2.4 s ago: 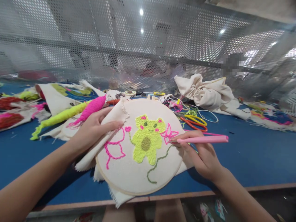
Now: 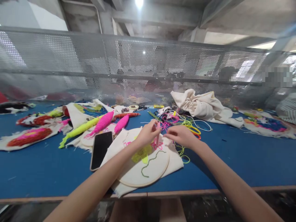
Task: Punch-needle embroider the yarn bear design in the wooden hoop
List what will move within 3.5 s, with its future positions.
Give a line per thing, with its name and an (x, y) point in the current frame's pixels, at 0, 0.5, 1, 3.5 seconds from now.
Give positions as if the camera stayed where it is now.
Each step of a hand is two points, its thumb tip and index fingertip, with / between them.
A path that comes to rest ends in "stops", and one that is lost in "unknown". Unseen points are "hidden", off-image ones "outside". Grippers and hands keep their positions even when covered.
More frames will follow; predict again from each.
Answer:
pink punch needle: (157, 134) (157, 134) (156, 133) (142, 122)
large scissors with red and yellow handles: (191, 129) (188, 131) (204, 130) (215, 157)
left hand: (163, 129)/(159, 129) (163, 143)/(160, 139) (162, 136)/(160, 134) (150, 121)/(148, 123)
right hand: (165, 136)/(170, 140) (186, 129)/(190, 132) (208, 134)/(206, 125) (222, 165)/(219, 159)

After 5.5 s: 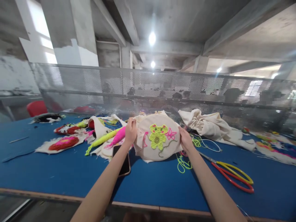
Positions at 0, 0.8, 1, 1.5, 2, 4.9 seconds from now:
wooden embroidery hoop with bear design fabric: (158, 138) (160, 137) (160, 137) (160, 138) (160, 138) (158, 174)
left hand: (136, 119)/(136, 123) (136, 128)/(136, 127) (129, 128)/(128, 125) (143, 127)/(146, 127) (142, 127)/(145, 126) (147, 148)/(146, 149)

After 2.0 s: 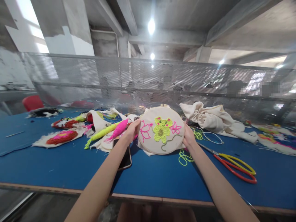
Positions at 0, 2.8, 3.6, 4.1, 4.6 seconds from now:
wooden embroidery hoop with bear design fabric: (161, 131) (160, 168) stops
left hand: (142, 121)/(145, 119) (147, 142)/(146, 143) (143, 137)/(143, 137) (144, 136)/(144, 137) (145, 134)/(145, 135)

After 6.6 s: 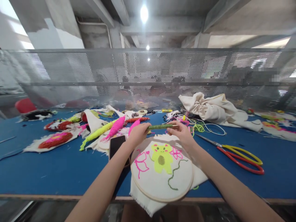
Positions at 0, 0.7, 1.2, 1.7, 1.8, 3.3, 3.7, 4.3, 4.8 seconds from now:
olive green yarn spool: (160, 126) (159, 125) (146, 121) (148, 122) (153, 124) (132, 119) (137, 114) (136, 118) (154, 125)
left hand: (149, 130)/(151, 128) (150, 130)/(149, 132) (140, 125)/(139, 125) (141, 126)/(141, 125) (145, 128)/(144, 129) (124, 115)/(129, 117) (136, 119)/(137, 122) (131, 122)/(130, 122) (147, 127)/(148, 127)
right hand: (167, 129)/(168, 125) (178, 120)/(180, 122) (231, 113)/(228, 113) unknown

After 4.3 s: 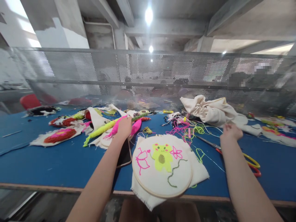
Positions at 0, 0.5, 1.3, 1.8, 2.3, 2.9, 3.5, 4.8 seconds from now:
olive green yarn spool: (138, 117) (156, 125) (148, 112) (126, 118) (149, 126) (155, 122) (159, 127) (149, 119)
left hand: (133, 121)/(132, 121) (148, 127)/(149, 127) (148, 120)/(148, 122) (129, 114)/(133, 115) (144, 129)/(142, 130) (148, 125)/(149, 123) (152, 129)/(154, 130) (143, 122)/(144, 121)

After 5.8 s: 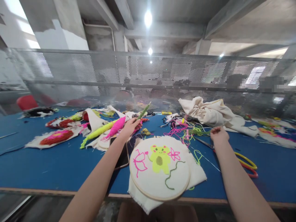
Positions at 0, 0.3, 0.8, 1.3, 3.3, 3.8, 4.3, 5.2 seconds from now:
olive green yarn spool: (143, 113) (150, 122) (155, 128) (155, 126) (132, 118) (149, 123) (154, 128) (134, 110)
left hand: (140, 119)/(141, 122) (144, 125)/(145, 124) (148, 129)/(150, 128) (148, 129)/(148, 129) (128, 122)/(127, 122) (143, 126)/(144, 125) (146, 129)/(148, 128) (138, 118)/(140, 119)

